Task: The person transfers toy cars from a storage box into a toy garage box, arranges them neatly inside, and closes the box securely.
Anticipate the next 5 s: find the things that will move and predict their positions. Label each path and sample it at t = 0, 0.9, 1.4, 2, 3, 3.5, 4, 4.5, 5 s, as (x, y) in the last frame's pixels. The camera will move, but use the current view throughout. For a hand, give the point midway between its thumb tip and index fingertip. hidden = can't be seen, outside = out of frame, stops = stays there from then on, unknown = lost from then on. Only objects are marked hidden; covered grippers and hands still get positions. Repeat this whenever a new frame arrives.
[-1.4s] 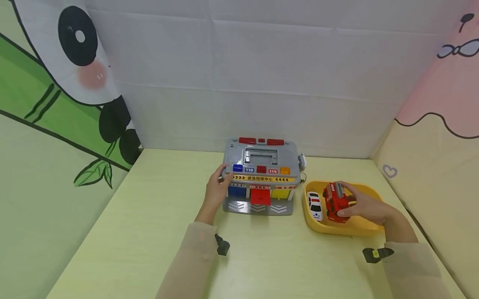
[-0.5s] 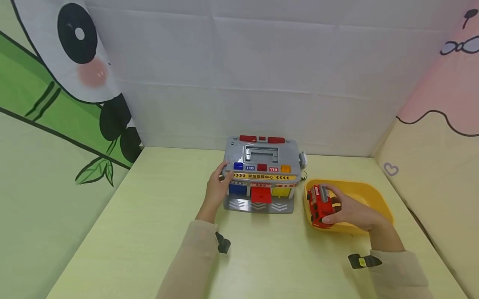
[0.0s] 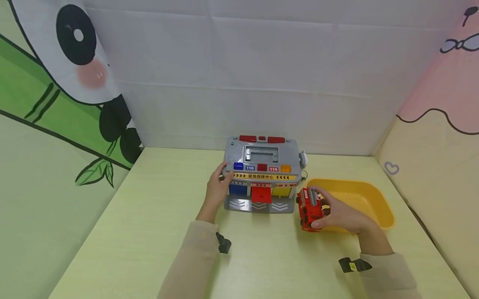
red toy fire truck: (310, 208) (294, 215) (284, 217) (278, 217) (264, 215) (260, 213) (260, 211) hidden hidden
right hand: (304, 204) (287, 209) (278, 210) (270, 209) (257, 207) (254, 204) stops

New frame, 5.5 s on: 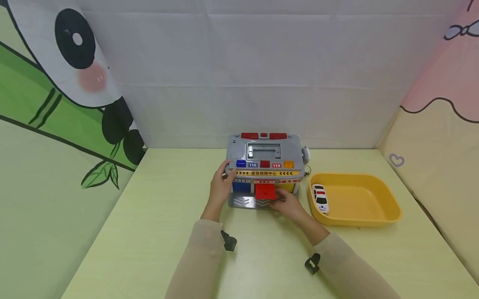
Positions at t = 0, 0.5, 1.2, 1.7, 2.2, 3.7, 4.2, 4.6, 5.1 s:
right hand: (263, 196) (270, 190) (267, 187) (264, 180) (263, 180) (264, 176) (271, 183) (274, 186) (275, 187)

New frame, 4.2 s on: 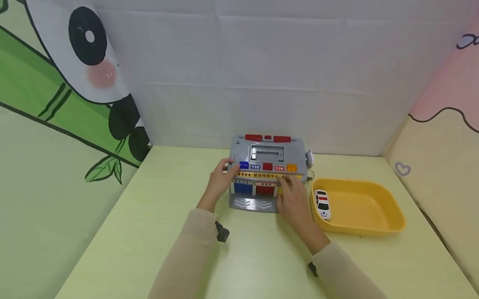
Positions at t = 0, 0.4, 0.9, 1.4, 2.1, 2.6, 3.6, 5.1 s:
right hand: (272, 186) (276, 189) (277, 190) (290, 190) (300, 192) (312, 192) (314, 202) (316, 202)

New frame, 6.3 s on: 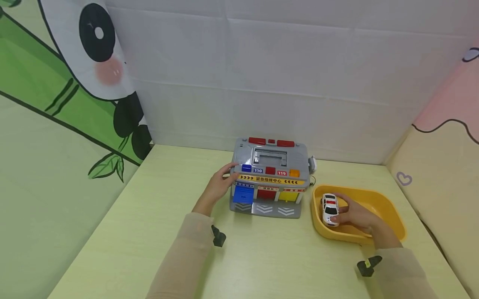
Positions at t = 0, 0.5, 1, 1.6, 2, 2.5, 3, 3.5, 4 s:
white toy police car: (330, 209) (333, 206) (326, 209) (309, 216) (298, 218) (287, 219) (274, 217) (264, 215) (254, 214)
right hand: (324, 206) (327, 202) (321, 205) (303, 210) (293, 212) (282, 214) (270, 212) (260, 209) (250, 208)

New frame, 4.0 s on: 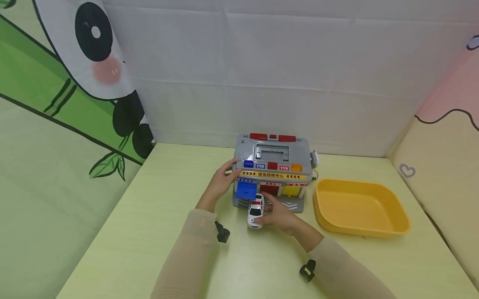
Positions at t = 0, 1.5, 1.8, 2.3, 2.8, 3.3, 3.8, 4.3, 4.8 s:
white toy police car: (256, 211) (244, 208) (245, 207) (243, 208) (243, 205) hidden hidden hidden hidden
right hand: (251, 205) (244, 199) (245, 200) (241, 209) (236, 212) (240, 204) (248, 198) (249, 194) (246, 187)

